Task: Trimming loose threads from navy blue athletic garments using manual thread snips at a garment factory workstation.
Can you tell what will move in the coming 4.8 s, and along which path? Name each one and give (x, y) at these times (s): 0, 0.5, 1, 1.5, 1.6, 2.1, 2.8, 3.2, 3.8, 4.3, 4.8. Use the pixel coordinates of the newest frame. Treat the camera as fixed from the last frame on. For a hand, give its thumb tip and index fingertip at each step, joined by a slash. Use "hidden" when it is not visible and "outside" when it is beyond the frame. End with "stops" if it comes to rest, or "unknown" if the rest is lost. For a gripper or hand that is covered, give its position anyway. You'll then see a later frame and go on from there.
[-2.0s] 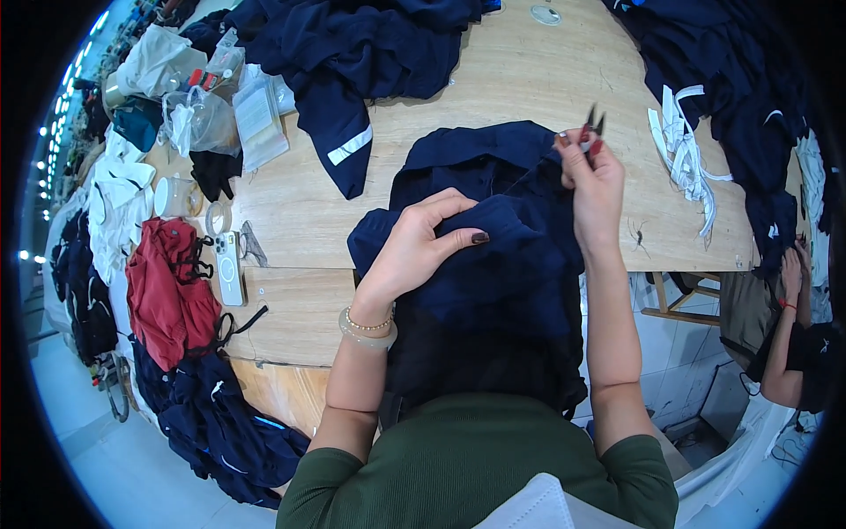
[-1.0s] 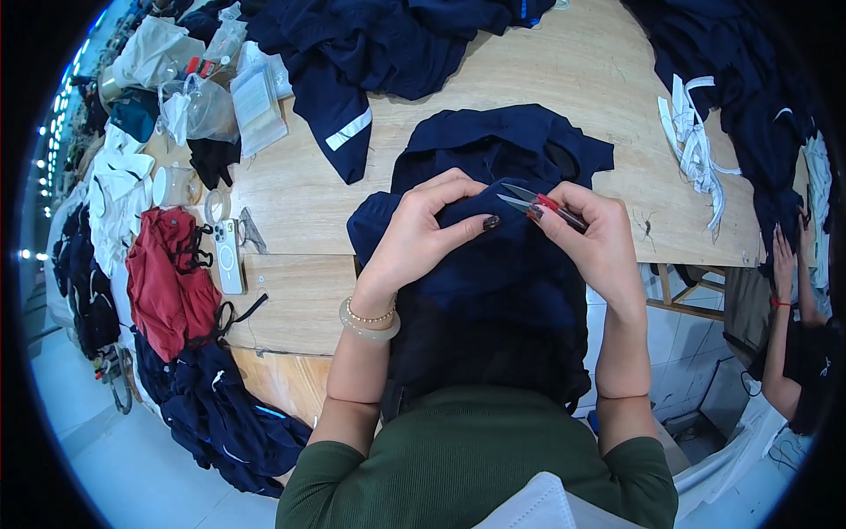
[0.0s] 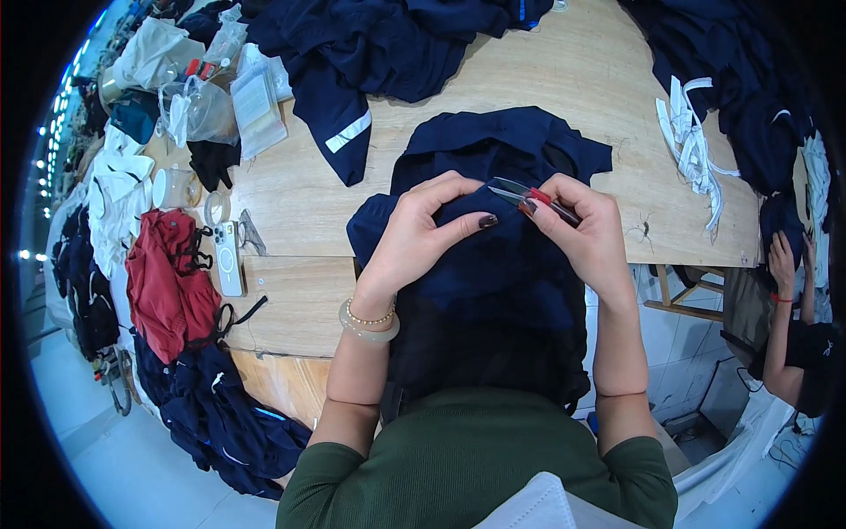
navy blue athletic pants: (485, 230) (485, 226) (483, 222) (480, 224) (480, 224) (482, 222) (481, 223) (480, 223) (480, 222) (480, 221) (454, 195)
red and black thread snips: (533, 197) (520, 185) (544, 172) (514, 189) (512, 186) (510, 164) (518, 173) (503, 175) (504, 170) (550, 152) (625, 176)
left hand: (490, 230)/(490, 204) (487, 195)/(474, 182) (455, 172)/(451, 171) (455, 171)/(452, 172) (454, 171)/(451, 172) (475, 183)/(464, 177) (452, 160)/(437, 147) (453, 158)/(440, 150) (442, 153)/(430, 145) (448, 226)/(446, 187) (303, 153)/(299, 130)
right hand: (526, 207)/(533, 214) (514, 194)/(520, 199) (547, 176)/(542, 185) (512, 195)/(518, 205) (508, 193)/(514, 203) (510, 172)/(504, 183) (523, 180)/(522, 162) (507, 183)/(505, 165) (506, 174)/(505, 157) (515, 159)/(506, 172) (607, 154)/(573, 128)

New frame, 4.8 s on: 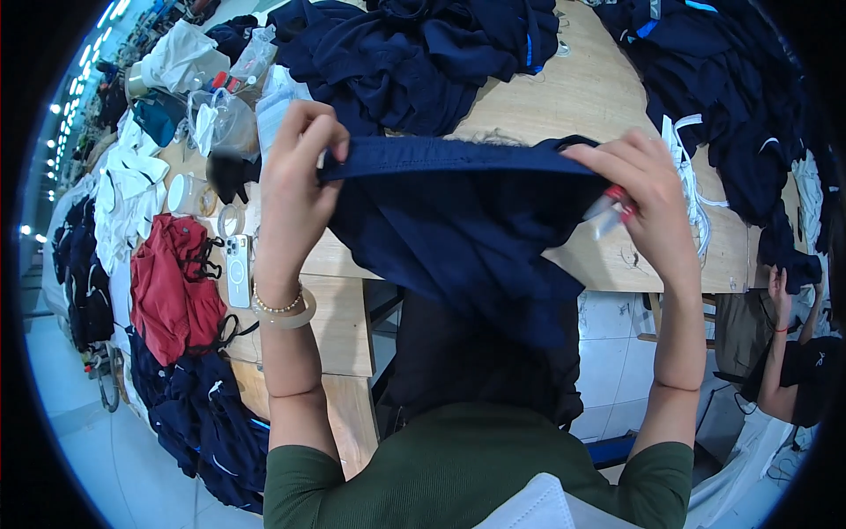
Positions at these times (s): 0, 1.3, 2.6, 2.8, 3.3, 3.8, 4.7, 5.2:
navy blue athletic pants: (465, 222) (490, 225) stops
red and black thread snips: (613, 208) (588, 187) (564, 162) (543, 188) (519, 189) (519, 190) (517, 195) (539, 195)
left hand: (331, 175)/(332, 153) (496, 196)/(495, 193) (485, 194)/(484, 190) (481, 185)/(482, 184) (485, 184)/(483, 184) (484, 185)/(483, 184) (488, 185)/(484, 187) (439, 219)/(440, 220)
right hand: (598, 189)/(569, 166) (553, 188)/(547, 176) (555, 172)/(556, 171) (545, 192)/(553, 187) (522, 195)/(530, 186) (522, 194)/(530, 188) (518, 198)/(527, 191) (539, 202)/(547, 193)

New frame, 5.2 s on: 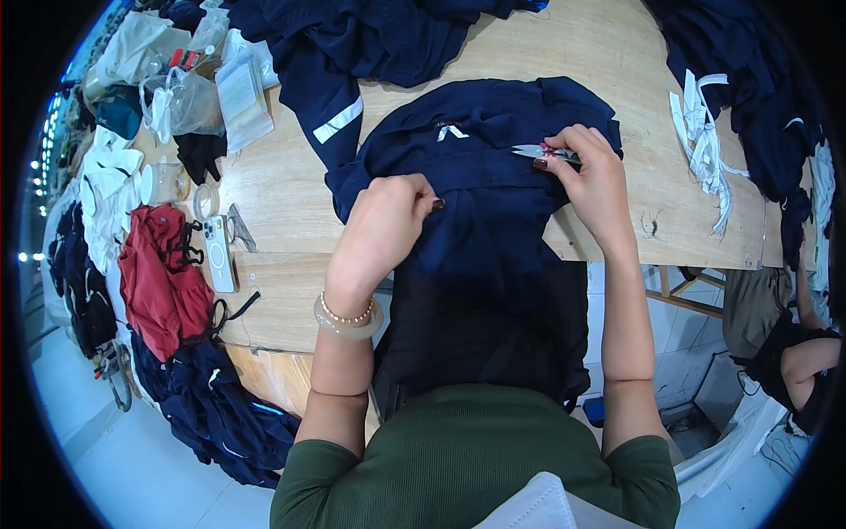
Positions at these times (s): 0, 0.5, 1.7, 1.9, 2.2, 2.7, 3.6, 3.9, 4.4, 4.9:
red and black thread snips: (546, 152) (550, 151) (532, 162) (530, 161) (531, 162) (528, 162) (527, 162) (524, 162) (516, 155) (543, 147)
left hand: (427, 182)/(428, 183) (476, 141)/(477, 137) (475, 158)/(471, 128) (475, 158)/(471, 128) (475, 158)/(469, 127) (475, 157)/(469, 128) (473, 157)/(467, 127) (473, 158)/(466, 127) (473, 157)/(469, 130) (488, 176)/(489, 158)
right hand: (546, 160)/(556, 150) (548, 160)/(558, 149) (528, 175)/(541, 158) (527, 174)/(539, 157) (527, 176)/(540, 158) (525, 176)/(536, 158) (525, 176)/(536, 157) (523, 175)/(533, 159) (508, 167)/(521, 151) (531, 155)/(540, 144)

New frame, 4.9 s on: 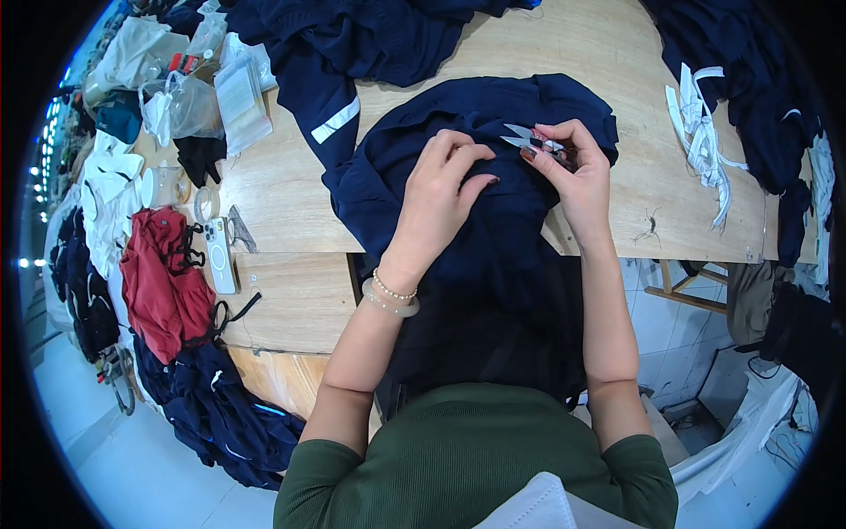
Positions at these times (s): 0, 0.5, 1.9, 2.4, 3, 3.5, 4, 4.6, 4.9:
red and black thread snips: (539, 143) (529, 155) (508, 158) (539, 148) (535, 172) (512, 172) (574, 141) (570, 139) (567, 141)
left hand: (485, 174)/(486, 155) (471, 154)/(472, 152) (469, 149)/(470, 150) (460, 152)/(462, 144) (473, 153)/(473, 149) (473, 151)/(472, 149) (473, 159)/(466, 150) (500, 241)/(496, 229) (488, 215)/(483, 209)
right hand: (527, 151)/(536, 140) (529, 161)/(534, 149) (508, 164)/(518, 154) (537, 160)/(543, 146) (532, 179)/(550, 169) (512, 180)/(529, 171) (567, 150)/(575, 138) stops

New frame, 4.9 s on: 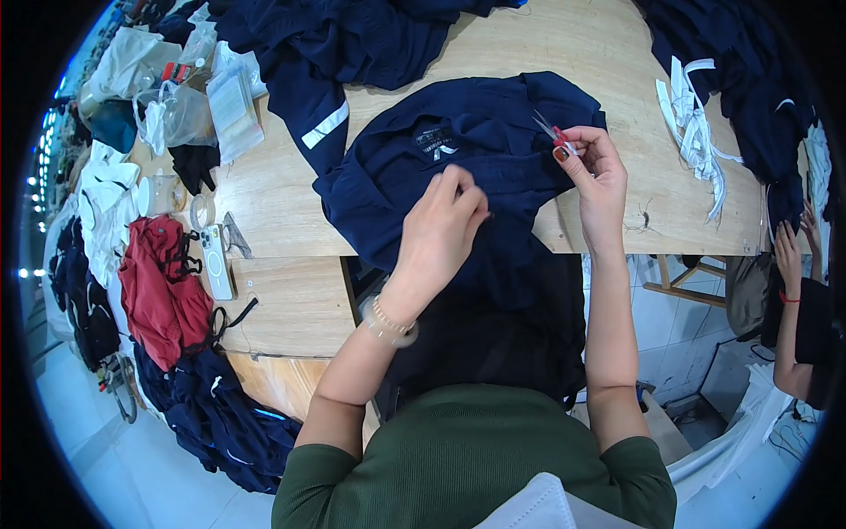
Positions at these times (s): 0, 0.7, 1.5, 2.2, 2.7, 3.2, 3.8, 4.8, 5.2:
navy blue athletic pants: (478, 179) (473, 175) (488, 190) (478, 190) (474, 192) (472, 191) (472, 192) (470, 192) (466, 190)
red and black thread snips: (559, 139) (555, 172) (573, 166) (565, 174) (528, 175) (520, 176) (521, 171) (507, 171) (559, 167)
left hand: (482, 215)/(477, 209) (502, 219)/(494, 212) (483, 186)/(489, 175) (479, 168)/(475, 164) (481, 159)/(467, 136) (481, 161)/(464, 140) (481, 160)/(464, 138) (474, 156)/(455, 139) (454, 158)/(434, 139)
right hand: (554, 149)/(562, 136) (547, 187)/(562, 167) (566, 180)/(577, 161) (555, 184)/(566, 167) (527, 183)/(542, 173) (518, 183)/(533, 176) (520, 177)/(535, 168) (508, 177)/(520, 168) (558, 176)/(562, 161)

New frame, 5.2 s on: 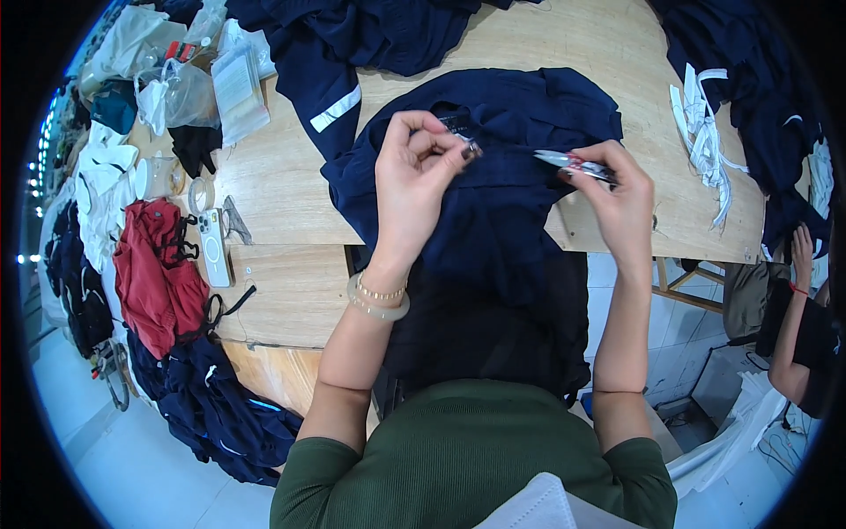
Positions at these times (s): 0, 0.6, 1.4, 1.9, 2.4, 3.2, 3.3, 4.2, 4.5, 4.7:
navy blue athletic pants: (480, 183) (486, 176) (483, 182) (482, 182) (479, 177) (479, 177) (479, 177) (481, 165) stops
red and black thread snips: (572, 164) (601, 155) (528, 161) (519, 155) (669, 143) (649, 155) (645, 152) (548, 171) stops
left hand: (468, 149)/(449, 129) (485, 174)/(475, 169) (465, 150)/(468, 148) (464, 152)/(470, 152) (500, 291)/(489, 287) (386, 163)/(381, 168) (417, 178)/(416, 180) (465, 176)/(475, 175) stops
right hand: (571, 173)/(575, 158) (595, 163)/(602, 150) (526, 167)/(538, 161) (519, 165)/(529, 153) (664, 149)/(664, 141) (628, 146)/(632, 149) (625, 144)/(630, 147) (542, 177)/(556, 162) (537, 179)/(554, 163) (534, 180)/(552, 163)

